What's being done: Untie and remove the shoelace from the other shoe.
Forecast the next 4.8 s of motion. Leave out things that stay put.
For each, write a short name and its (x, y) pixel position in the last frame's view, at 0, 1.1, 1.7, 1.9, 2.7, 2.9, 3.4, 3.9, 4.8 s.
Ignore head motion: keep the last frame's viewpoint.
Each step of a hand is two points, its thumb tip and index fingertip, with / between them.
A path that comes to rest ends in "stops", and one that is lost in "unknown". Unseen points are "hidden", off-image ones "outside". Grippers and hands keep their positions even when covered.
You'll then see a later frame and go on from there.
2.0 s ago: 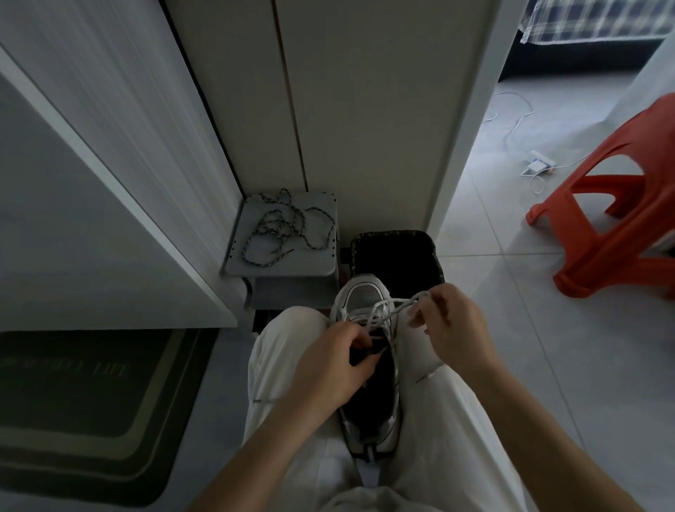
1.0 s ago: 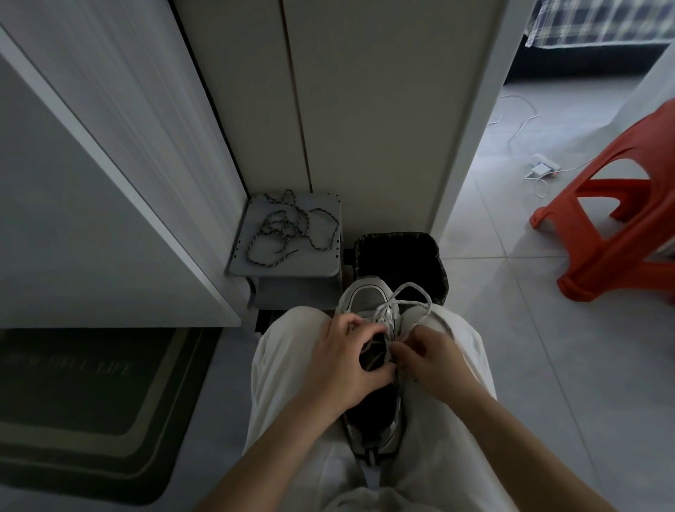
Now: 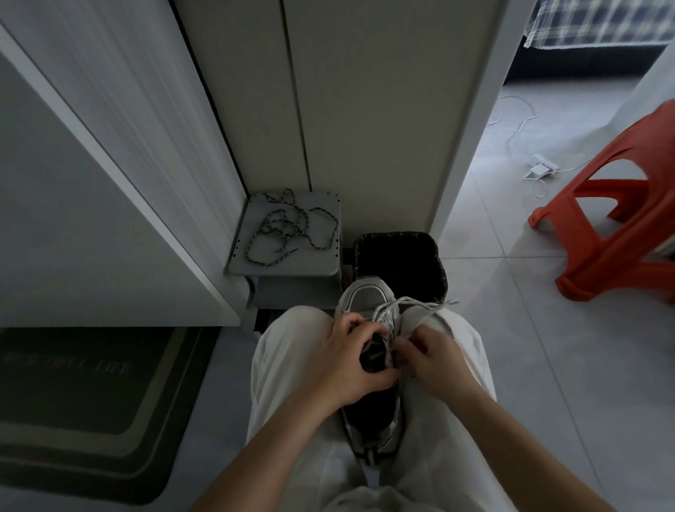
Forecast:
white shoelace: (394, 310) (365, 326) (359, 331) (363, 333) (354, 327) (348, 325) (344, 320) (345, 319) (366, 336)
left hand: (397, 371)/(388, 328) (342, 320)/(341, 330) (350, 329)/(342, 331) (355, 349)/(349, 349) (323, 312)/(319, 324) (316, 307)/(311, 313) (296, 292)/(298, 307) (292, 290)/(296, 302) (342, 325)/(346, 330)
right hand: (397, 338)/(403, 351) (379, 330)/(383, 324) (349, 348)/(366, 347) (367, 374)/(374, 359) (372, 381)/(378, 376) (360, 362)/(361, 357) (363, 363)/(373, 365) (358, 373)/(369, 365) (385, 335)/(390, 339)

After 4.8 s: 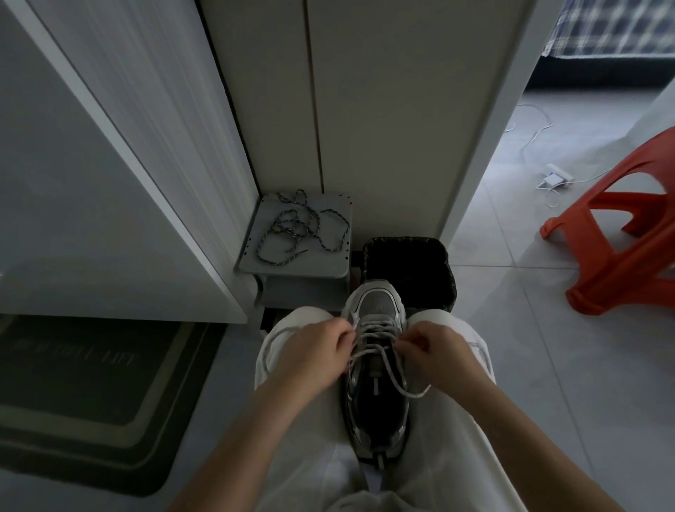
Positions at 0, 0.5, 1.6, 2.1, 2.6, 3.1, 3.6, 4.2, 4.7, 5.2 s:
white shoelace: (376, 340) (383, 337) (398, 325) (396, 322) (398, 322) (395, 322) (396, 322) (401, 314) (381, 322) (373, 320)
left hand: (352, 328)/(356, 334) (382, 344)/(382, 329) (404, 370)/(386, 330) (404, 372)/(382, 330) (402, 371)/(381, 330) (405, 372)/(382, 331) (407, 372)/(383, 331) (402, 378)/(381, 353) (361, 330)/(358, 336) (363, 313)/(354, 316)
right hand: (395, 340)/(400, 344) (391, 309)/(396, 315) (422, 294)/(429, 301) (423, 303)/(428, 314) (404, 328)/(416, 340) (397, 338)/(414, 351) (394, 333)/(412, 338) (501, 272)/(483, 286) (369, 364)/(390, 349) (367, 344)/(371, 330)

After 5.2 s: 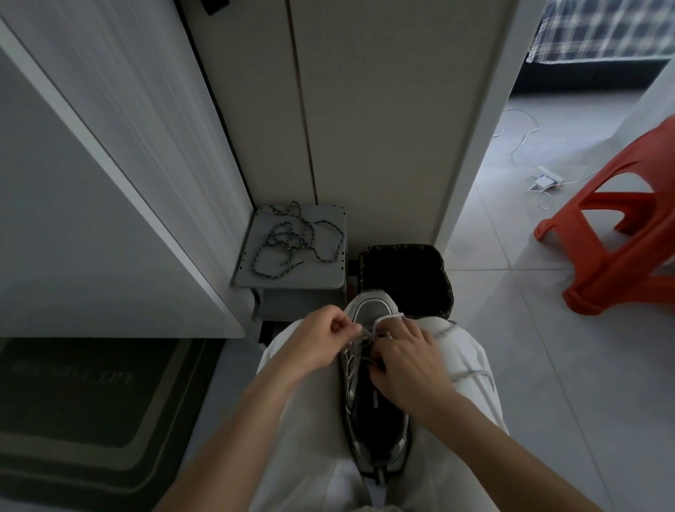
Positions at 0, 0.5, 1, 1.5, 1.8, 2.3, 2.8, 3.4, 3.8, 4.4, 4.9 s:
white shoelace: (369, 331) (357, 329) (356, 333) (360, 329) (343, 331) (345, 316) (370, 333) (375, 333) (379, 331) (387, 326) (393, 321)
left hand: (359, 325)/(350, 328) (323, 306)/(321, 310) (307, 305)/(305, 313) (346, 330)/(340, 347) (252, 288)/(257, 298) (255, 283)/(260, 292) (337, 327)/(334, 320) (373, 349)/(353, 356) (381, 386)/(360, 356) (388, 361)/(376, 343) (383, 347)/(381, 339)
right hand: (364, 356)/(368, 341) (372, 369)/(378, 364) (377, 377)/(387, 372) (366, 369)/(376, 367) (367, 367)/(373, 365) (380, 388)/(386, 382) (391, 342)/(395, 339) (378, 316)/(385, 322) (389, 334)/(397, 340) (395, 323)/(403, 328) (398, 328)/(407, 335)

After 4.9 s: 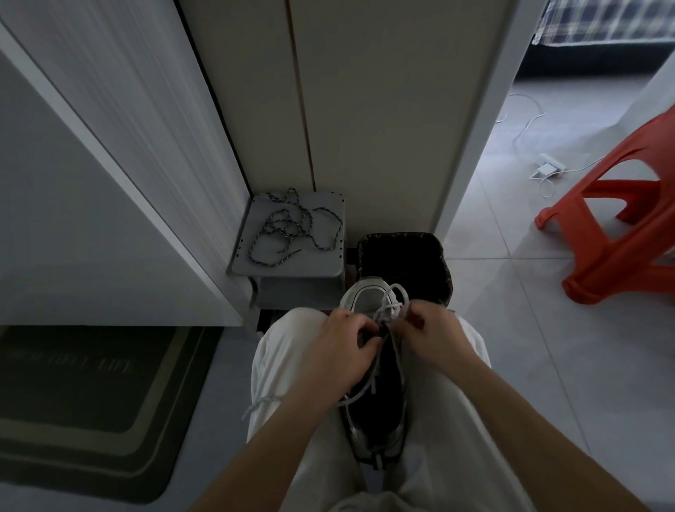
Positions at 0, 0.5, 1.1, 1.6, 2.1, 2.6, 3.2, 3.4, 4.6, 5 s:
white shoelace: (391, 309) (395, 311) (393, 313) (397, 312) (404, 309) (394, 316) (389, 316) (392, 315) (368, 321) (372, 322)
left hand: (381, 336)/(378, 328) (377, 337)/(376, 334) (370, 334)/(370, 332) (373, 342)/(371, 335) (365, 342)/(370, 334) (363, 341)/(364, 330) (359, 344)/(359, 329) (359, 345)/(360, 331) (365, 314)/(358, 311) (358, 322)/(350, 325)
right hand: (396, 317)/(405, 324) (389, 329)/(399, 338) (386, 330)/(394, 334) (386, 329)/(397, 338) (387, 328)/(394, 336) (424, 308)/(415, 323) (404, 303)/(399, 314) (391, 323)/(398, 328) (368, 309)/(374, 311) (375, 345)/(380, 312)

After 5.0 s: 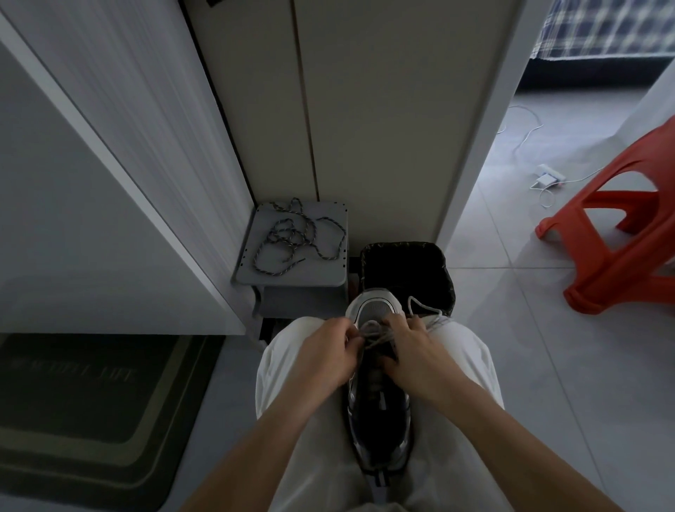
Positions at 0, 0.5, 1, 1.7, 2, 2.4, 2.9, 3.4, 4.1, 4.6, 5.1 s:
white shoelace: (377, 331) (378, 331) (371, 327) (376, 321) (346, 298) (355, 321) (365, 330) (343, 318) (358, 324) (377, 332) (376, 337)
left hand: (363, 332)/(355, 334) (360, 328)/(357, 330) (352, 299)/(356, 308) (362, 329)/(360, 337) (291, 228)/(299, 231) (339, 322)/(326, 309) (347, 325)/(345, 337) (308, 280)/(310, 287) (316, 318)/(330, 328) (366, 325)/(374, 313) (364, 325)/(355, 317)
right hand: (380, 355)/(385, 321) (391, 345)/(384, 313) (378, 348)/(385, 313) (357, 274)/(361, 285) (379, 323)/(377, 329) (378, 340)/(370, 335) (378, 351)/(396, 352) (370, 337)/(367, 335) (379, 345)/(391, 335) (389, 335)/(392, 329) (390, 326)/(391, 332)

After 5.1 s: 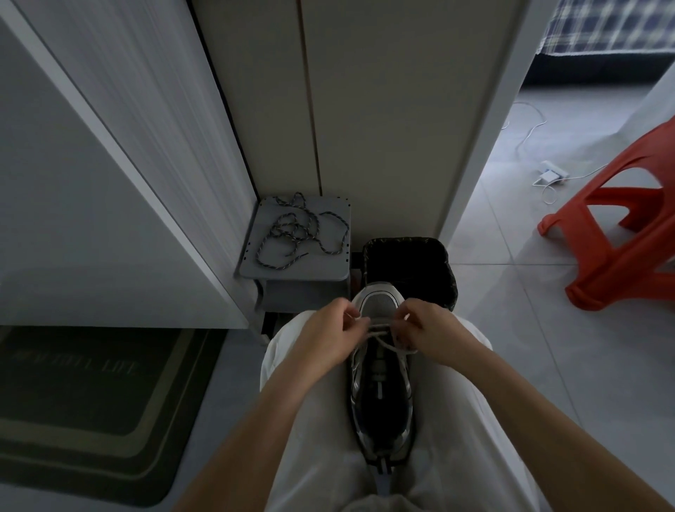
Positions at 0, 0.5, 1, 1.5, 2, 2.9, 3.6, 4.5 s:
white shoelace: (380, 330) (377, 336) (375, 333) (378, 317) (395, 314) (399, 292) (391, 289) (398, 283)
left hand: (369, 318)/(359, 311) (374, 344)/(361, 321) (372, 343)/(360, 322) (374, 333)/(361, 322) (369, 333)/(371, 323) (398, 313)/(398, 306) (385, 285)/(384, 289) (394, 294)/(388, 299)
right hand: (395, 319)/(395, 325) (383, 321)/(395, 317) (383, 316)/(390, 311) (374, 294)/(384, 291) (411, 293)/(416, 298) (402, 263)/(411, 277) (398, 294)/(409, 303) (398, 256)/(406, 264)

